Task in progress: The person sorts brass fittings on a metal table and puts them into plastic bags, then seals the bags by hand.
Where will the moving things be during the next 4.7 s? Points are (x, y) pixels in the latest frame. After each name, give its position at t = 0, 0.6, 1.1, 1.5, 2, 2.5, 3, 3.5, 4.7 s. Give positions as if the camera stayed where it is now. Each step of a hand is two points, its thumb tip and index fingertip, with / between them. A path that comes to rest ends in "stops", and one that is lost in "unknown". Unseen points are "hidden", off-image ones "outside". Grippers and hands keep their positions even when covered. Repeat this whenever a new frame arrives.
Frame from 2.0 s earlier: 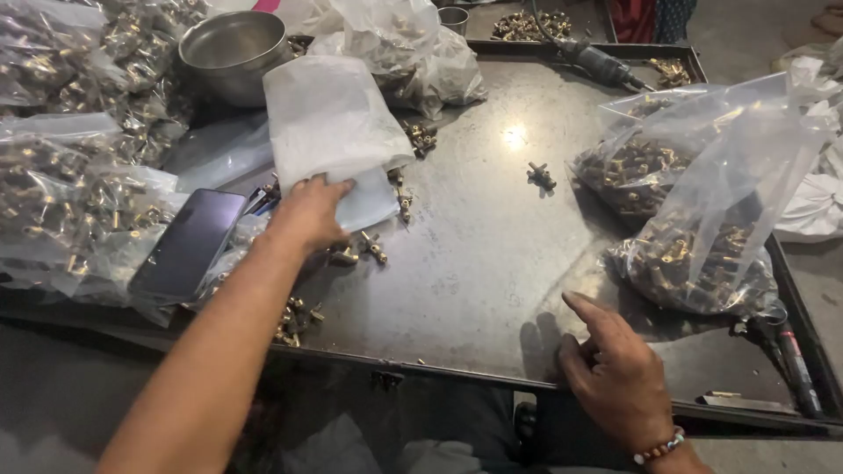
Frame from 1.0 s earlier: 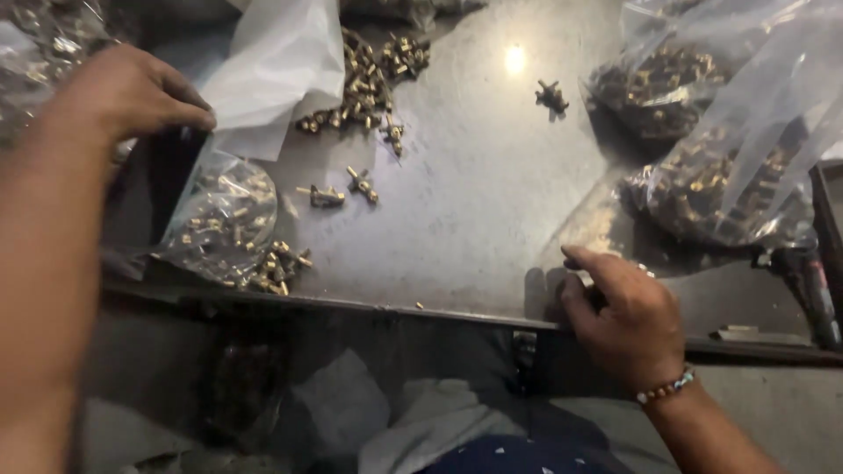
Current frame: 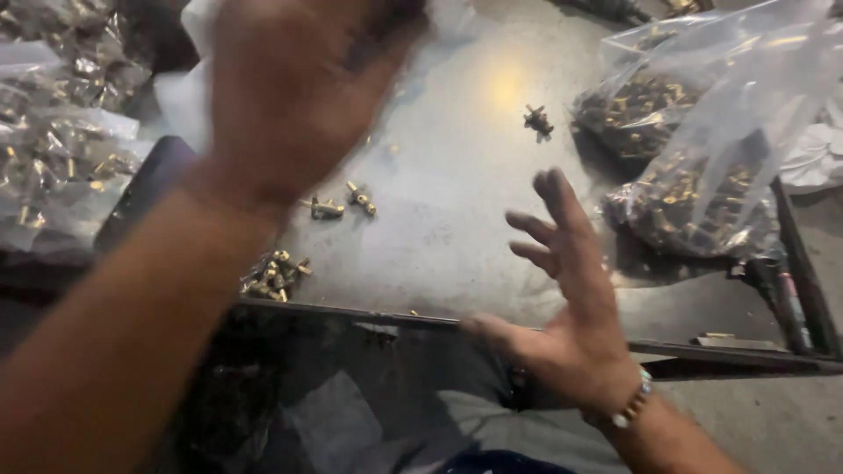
clear plastic bag: (305, 171) (490, 286) (589, 291) (581, 307) (642, 311) (673, 310) (648, 293) (664, 257) (485, 170)
right hand: (474, 319)/(558, 175) (606, 284)/(586, 279) (699, 239)/(698, 240) (698, 262)/(731, 250) (737, 290)/(762, 278) (596, 302)/(598, 291) (567, 287)/(572, 281) (627, 263)/(643, 246) (513, 159)/(466, 145)

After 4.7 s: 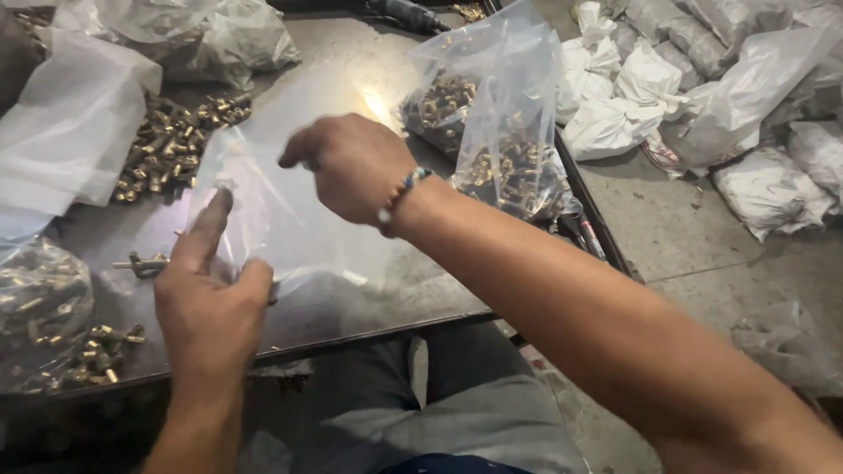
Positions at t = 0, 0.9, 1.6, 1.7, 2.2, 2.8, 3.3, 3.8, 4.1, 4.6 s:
clear plastic bag: (303, 191) (202, 310) outside outside (162, 447) (333, 83) (355, 191) (367, 202) (375, 210) (315, 238)
handful of brass fittings: hidden hidden hidden hidden hidden hidden hidden hidden (187, 228) (142, 241)
left hand: (254, 264)/(216, 190) (225, 369)/(128, 319) outside outside outside (211, 243)/(173, 195) (245, 200)/(210, 157) (233, 202)/(221, 161) (206, 263)/(212, 209) (179, 268)/(212, 183)
right hand: (329, 177)/(281, 170) (223, 259)/(178, 257) (58, 460)/outside outside (236, 353)/(223, 327) (388, 141)/(377, 130) (394, 178)/(391, 146) unknown

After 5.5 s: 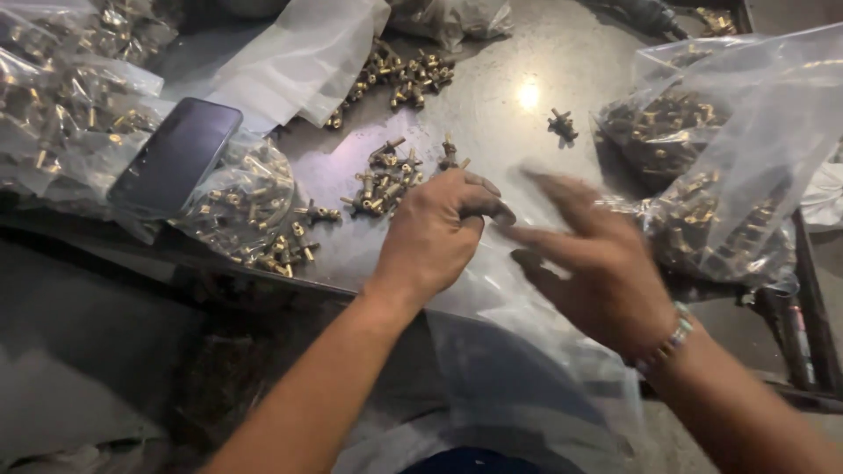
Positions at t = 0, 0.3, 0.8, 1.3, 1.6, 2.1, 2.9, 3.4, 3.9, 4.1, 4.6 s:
clear plastic bag: (533, 323) (570, 264) (586, 225) (579, 226) (578, 215) (597, 218) (595, 205) (595, 206) (592, 208) (588, 208) (586, 207)
handful of brass fittings: (379, 188) (379, 188) (379, 188) (379, 188) (392, 200) (412, 268) (429, 271) (456, 271) (460, 270) stops
left hand: (473, 218)/(498, 210) (468, 227)/(460, 191) (504, 277)/(477, 191) (510, 265)/(498, 184) (420, 223)/(398, 169) (387, 286)/(399, 241) (423, 298)/(421, 251) (440, 280)/(442, 238) (444, 285)/(450, 248) (444, 278)/(454, 237) (461, 273)/(472, 213)
right hand: (531, 251)/(523, 233) (493, 322)/(518, 280) (522, 264)/(551, 225) (529, 270)/(526, 234) (544, 261)/(552, 214) (563, 248)/(581, 204) (559, 248)/(576, 203) stops

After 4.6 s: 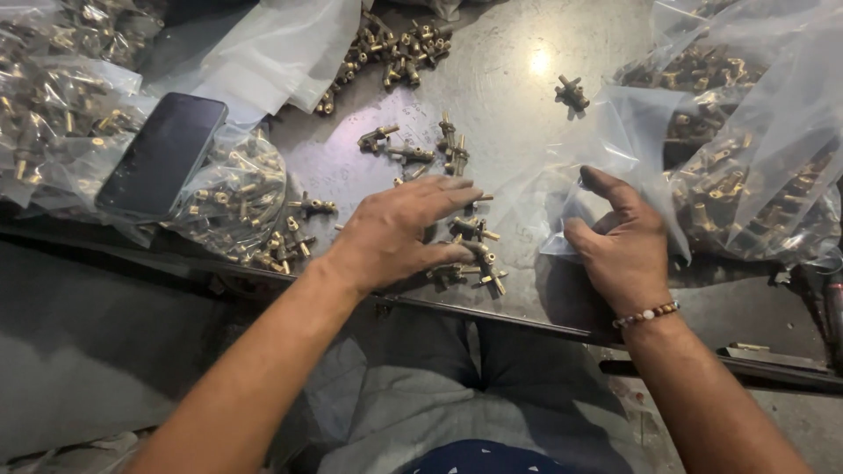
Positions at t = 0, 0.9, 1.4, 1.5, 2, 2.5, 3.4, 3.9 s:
clear plastic bag: (603, 178) (580, 181) (571, 185) (572, 188) (543, 175) (552, 180) (576, 186) (580, 188)
handful of brass fittings: (465, 248) (467, 242) (447, 256) (456, 259) (511, 204) (517, 214) (553, 194) (556, 195)
left hand: (465, 255)/(475, 189) (496, 258)/(472, 244) (470, 266)/(471, 229) (466, 277)/(467, 246) (536, 221)/(528, 187) (473, 217)/(480, 196) (379, 225)/(379, 192) (423, 220)/(423, 120)
right hand: (571, 219)/(587, 169) (568, 229)/(581, 167) (561, 239)/(574, 180) (559, 241)/(572, 179) (522, 257)/(535, 180) (545, 250)/(567, 183) (579, 248)/(614, 184) (580, 247)/(610, 189)

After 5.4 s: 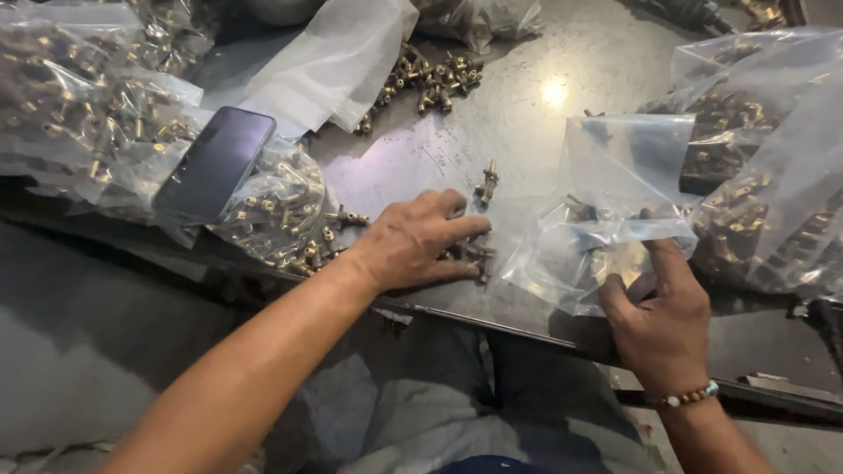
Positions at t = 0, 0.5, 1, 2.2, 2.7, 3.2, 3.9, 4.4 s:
clear plastic bag: (606, 217) (608, 216) (599, 209) (587, 208) (590, 225) (599, 221) (603, 224) (611, 228)
handful of brass fittings: (468, 253) (502, 256) (481, 254) (570, 233) hidden hidden hidden hidden
handful of brass fittings: (316, 250) (316, 250) (316, 250) (316, 250) (340, 234) (427, 222) (432, 218) (485, 195)
left hand: (471, 274)/(486, 221) (511, 283)/(510, 230) (487, 273)/(490, 243) (465, 235)/(461, 199) (325, 255)/(343, 199) (364, 235)/(371, 175) (419, 265)/(421, 168) (514, 243)/(510, 195)
right hand: (607, 271)/(637, 215) (604, 272)/(635, 215) (605, 270)/(642, 199) (633, 234)/(654, 181) (604, 279)/(628, 219) (610, 274)/(635, 216) (610, 276)/(635, 223) (615, 279)/(641, 230)

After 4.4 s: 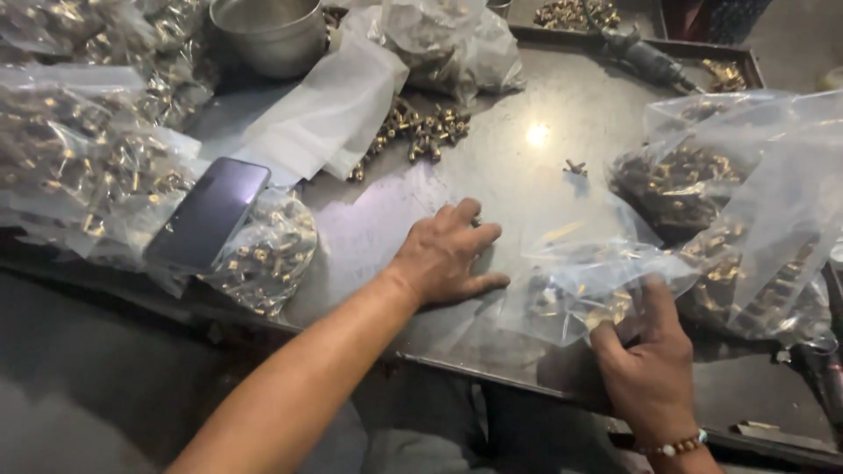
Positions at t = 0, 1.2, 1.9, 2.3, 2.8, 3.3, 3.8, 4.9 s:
clear plastic bag: (593, 270) (624, 243) (564, 272) (558, 267) (567, 265) (581, 268) stops
handful of brass fittings: (437, 132) (437, 132) (443, 118) (447, 131) (457, 241) (457, 241) (457, 241) (472, 238)
left hand: (500, 284)/(496, 236) (671, 263)/(647, 208) (460, 151)/(442, 91) (460, 161)/(464, 136) (392, 266)/(393, 206) (412, 222)/(412, 211) (431, 227)/(421, 212) (492, 275)/(491, 219)
right hand: (599, 320)/(621, 271) (662, 279)/(662, 231) (583, 346)/(608, 289) (576, 342)/(599, 287) (585, 336)/(616, 283) (599, 327)/(640, 267) stops

